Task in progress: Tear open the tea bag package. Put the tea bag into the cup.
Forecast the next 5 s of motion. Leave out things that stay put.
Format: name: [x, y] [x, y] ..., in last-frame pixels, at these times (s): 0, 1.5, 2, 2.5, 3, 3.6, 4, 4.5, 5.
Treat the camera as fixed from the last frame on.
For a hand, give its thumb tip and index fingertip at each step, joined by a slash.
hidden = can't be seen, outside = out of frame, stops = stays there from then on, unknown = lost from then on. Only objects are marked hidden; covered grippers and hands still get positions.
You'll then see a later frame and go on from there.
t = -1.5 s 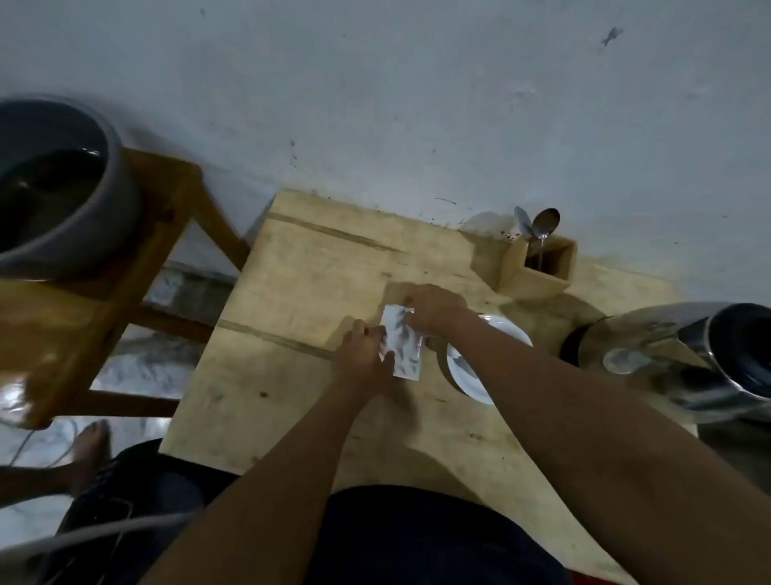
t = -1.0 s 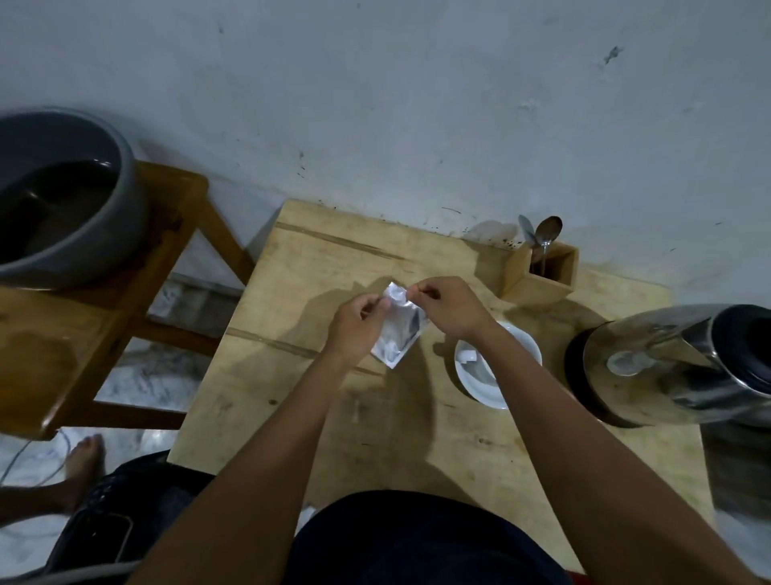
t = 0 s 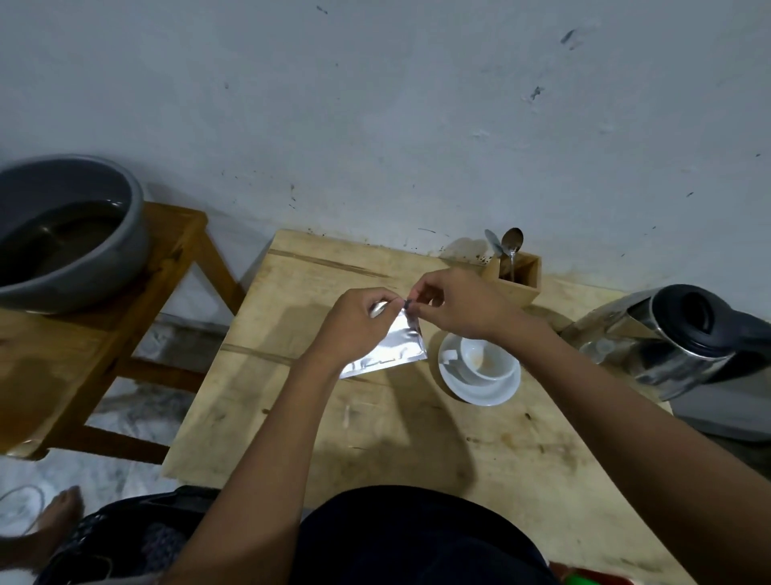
silver foil tea packet: [388, 341] [391, 330] [390, 325] [396, 321] [393, 311] [380, 306] [357, 321] [355, 354] [400, 355]
torn foil strip: hidden hidden hidden hidden hidden [427, 288] [411, 338] [394, 358] hidden
left hand: [400, 301]/[407, 306] [397, 282]/[409, 297] [395, 268]/[407, 275] [399, 269]/[411, 277] [396, 265]/[405, 267] [373, 264]/[389, 282] [351, 283]/[360, 303] [351, 317]/[358, 336] [394, 317]/[401, 332]
right hand: [405, 305]/[409, 306] [409, 290]/[413, 295] [422, 282]/[425, 286] [415, 281]/[411, 276] [423, 274]/[423, 274] [452, 293]/[449, 292] [420, 326]/[414, 337] [405, 348]/[391, 361] [424, 349]/[418, 355]

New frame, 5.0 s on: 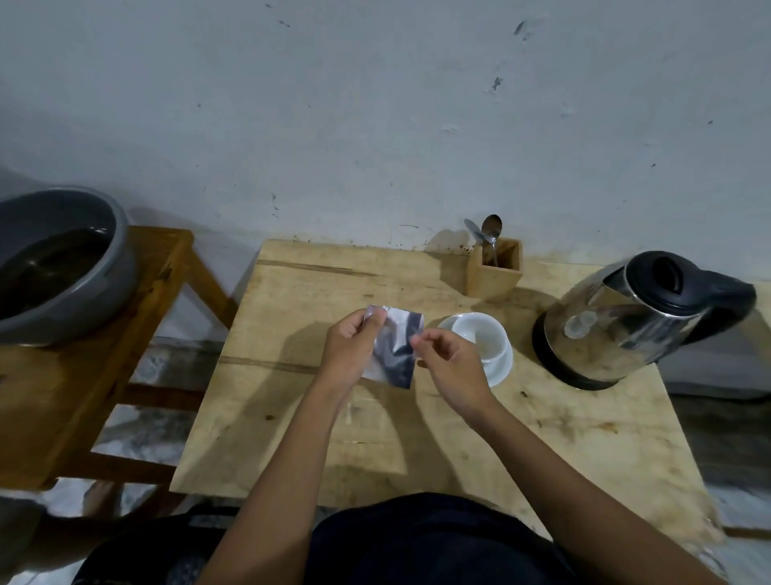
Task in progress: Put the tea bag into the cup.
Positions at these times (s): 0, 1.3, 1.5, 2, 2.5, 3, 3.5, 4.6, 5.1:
silver foil tea packet: [393, 346] [525, 343] [515, 333] [505, 316] [495, 316] [491, 323] [493, 315] stops
left hand: [384, 311]/[392, 324] [445, 346]/[443, 342] [443, 344]/[442, 343] [459, 319]/[450, 300] [461, 313]/[462, 312] [458, 321]/[460, 319] [467, 316]/[466, 316] [475, 308]/[473, 308] [476, 311]/[473, 310]
right hand: [415, 338]/[410, 344] [538, 347]/[546, 366] [529, 329]/[531, 347] [518, 310]/[529, 322] [525, 313]/[534, 325] [516, 319]/[508, 320] [520, 305]/[510, 304] [512, 307]/[512, 319] [514, 308]/[509, 312]

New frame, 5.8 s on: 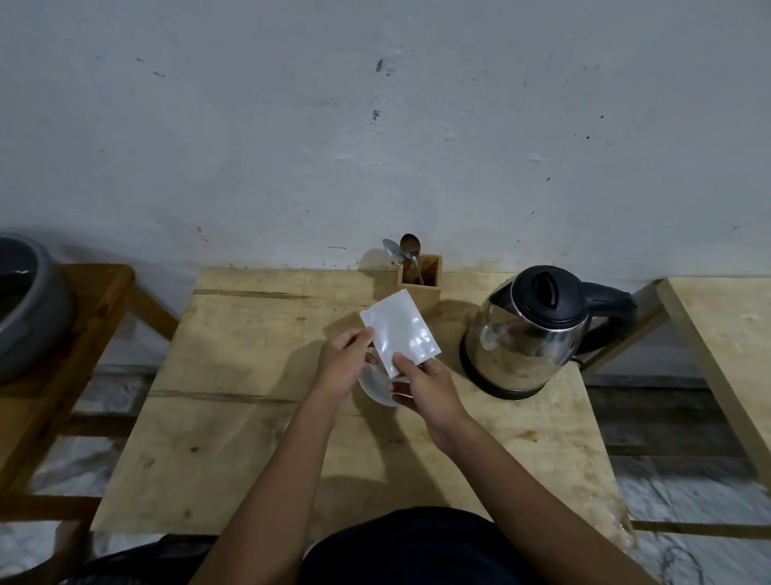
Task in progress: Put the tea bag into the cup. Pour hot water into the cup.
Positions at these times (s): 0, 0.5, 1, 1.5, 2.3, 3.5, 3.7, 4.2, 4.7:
silver foil tea packet: [399, 332] [321, 364] [328, 371] stops
steel electric kettle with black lid: [532, 329] [532, 329] [532, 329] [532, 329] [532, 329] [533, 329] [531, 328] [516, 326] [509, 327]
left hand: [369, 329]/[376, 333] [297, 354]/[302, 362] [339, 376]/[325, 353] [341, 383]/[330, 357] [369, 352]/[370, 363] [369, 355]/[368, 358] [371, 353]/[371, 359] stops
right hand: [396, 356]/[389, 356] [395, 360]/[413, 337] [382, 369]/[407, 334] [381, 374]/[409, 335] [568, 303]/[571, 290] [586, 304]/[606, 324] [588, 304]/[600, 323] [544, 295]/[605, 298] [480, 286]/[546, 276]

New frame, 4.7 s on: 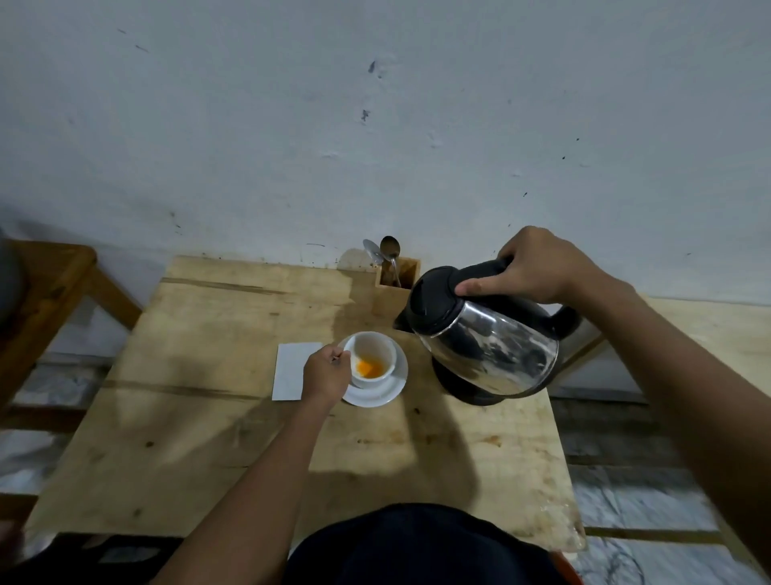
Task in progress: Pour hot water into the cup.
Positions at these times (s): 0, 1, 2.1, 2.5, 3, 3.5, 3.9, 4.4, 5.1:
steel electric kettle with black lid: [482, 332] [492, 321] [505, 320] [508, 319] [505, 320] [490, 322] [490, 323] [497, 324] [498, 331]
right hand: [457, 289]/[520, 285] [445, 289]/[504, 276] [454, 282]/[516, 267] [460, 280]/[526, 261] [467, 276]/[533, 265] [502, 281]/[561, 278] [525, 290]/[560, 307] [547, 290]/[561, 308] [557, 287]/[552, 311]

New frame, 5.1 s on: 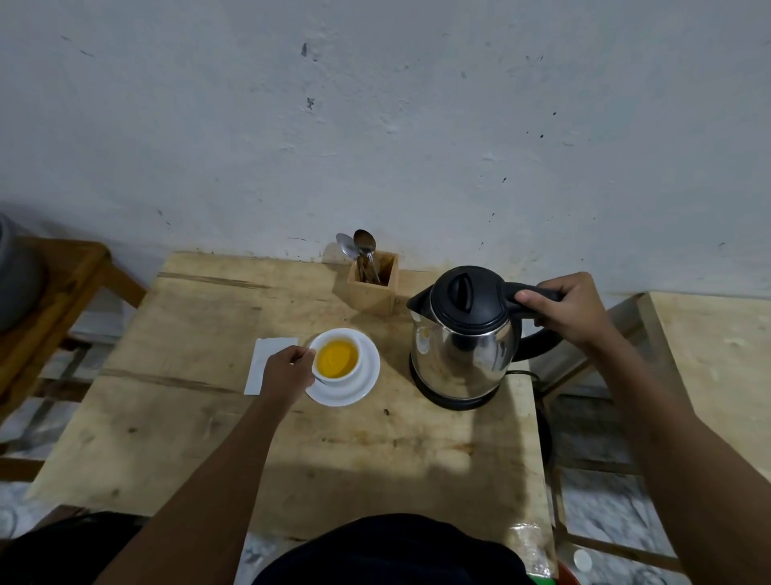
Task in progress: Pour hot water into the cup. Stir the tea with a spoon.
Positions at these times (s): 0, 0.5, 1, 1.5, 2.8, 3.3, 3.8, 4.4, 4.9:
metal spoon: [371, 259] [371, 259] [371, 259] [371, 259] [352, 337] [364, 398] [356, 373] [347, 356] [350, 358]
right hand: [517, 289]/[526, 313] [529, 291]/[540, 328] [495, 286]/[503, 281] [366, 244]/[372, 233] [346, 305]/[342, 319] [350, 390]/[348, 381] [352, 368]/[355, 381] [349, 349]/[348, 345] [349, 349]/[358, 352]

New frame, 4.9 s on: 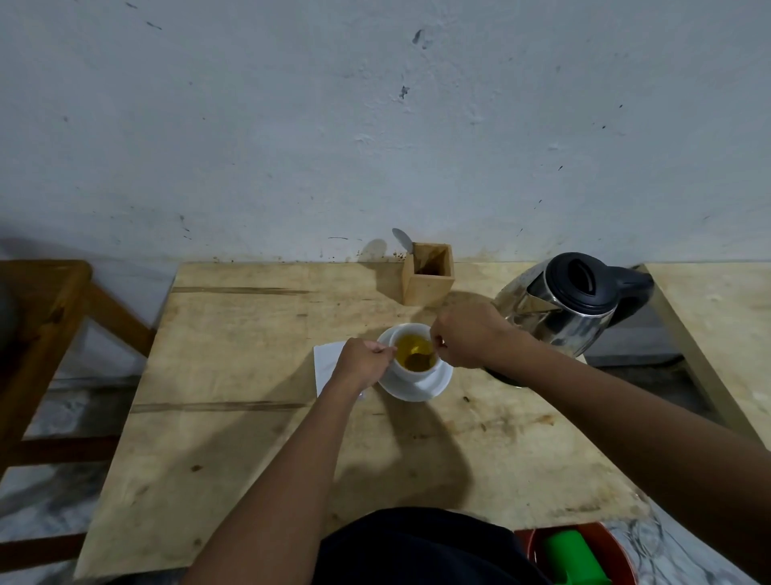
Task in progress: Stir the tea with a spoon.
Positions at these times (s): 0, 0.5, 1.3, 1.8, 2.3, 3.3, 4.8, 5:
metal spoon: [435, 350] [439, 346] [425, 350] [433, 356] [451, 365] [459, 367] [468, 369] [462, 366]
right hand: [438, 339]/[446, 342] [449, 330]/[456, 334] [432, 339]/[440, 342] [444, 348]/[444, 351] [466, 375]/[456, 359] [474, 384]/[467, 370] [481, 383]/[474, 387] [475, 379]/[469, 386]

